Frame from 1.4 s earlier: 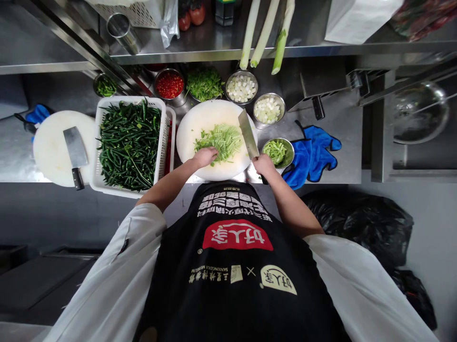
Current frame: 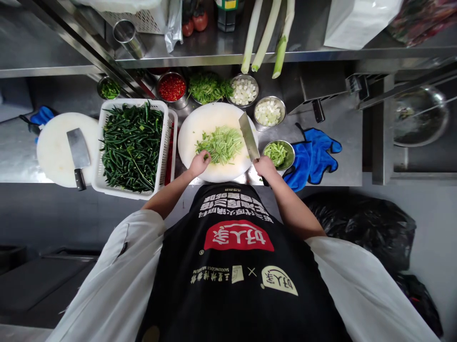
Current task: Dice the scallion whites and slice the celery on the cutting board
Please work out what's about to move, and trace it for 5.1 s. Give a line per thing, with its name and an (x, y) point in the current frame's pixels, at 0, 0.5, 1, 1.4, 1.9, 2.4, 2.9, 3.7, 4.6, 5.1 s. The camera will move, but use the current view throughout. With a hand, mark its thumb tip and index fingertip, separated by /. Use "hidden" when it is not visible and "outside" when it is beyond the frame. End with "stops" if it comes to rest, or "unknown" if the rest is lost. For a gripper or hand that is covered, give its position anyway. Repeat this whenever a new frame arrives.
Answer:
left hand: (210, 158)/(211, 157) (215, 162)/(218, 161) (202, 153)/(199, 151) (201, 154)/(201, 151) (200, 152)/(202, 147) (207, 148)/(207, 145) (195, 141)/(193, 138) (209, 158)/(213, 153) (208, 149)/(211, 147) (209, 157)/(211, 156)

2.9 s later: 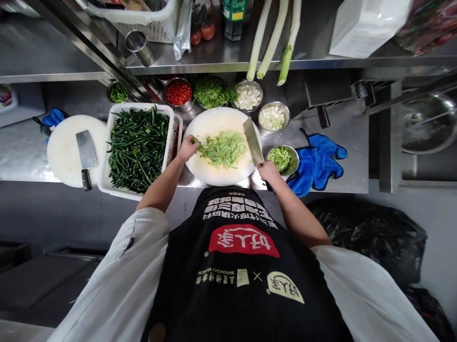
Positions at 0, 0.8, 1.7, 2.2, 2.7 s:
left hand: (199, 144)/(197, 142) (212, 162)/(217, 157) (212, 153)/(215, 151) (213, 161)/(215, 160) (204, 143)/(206, 140)

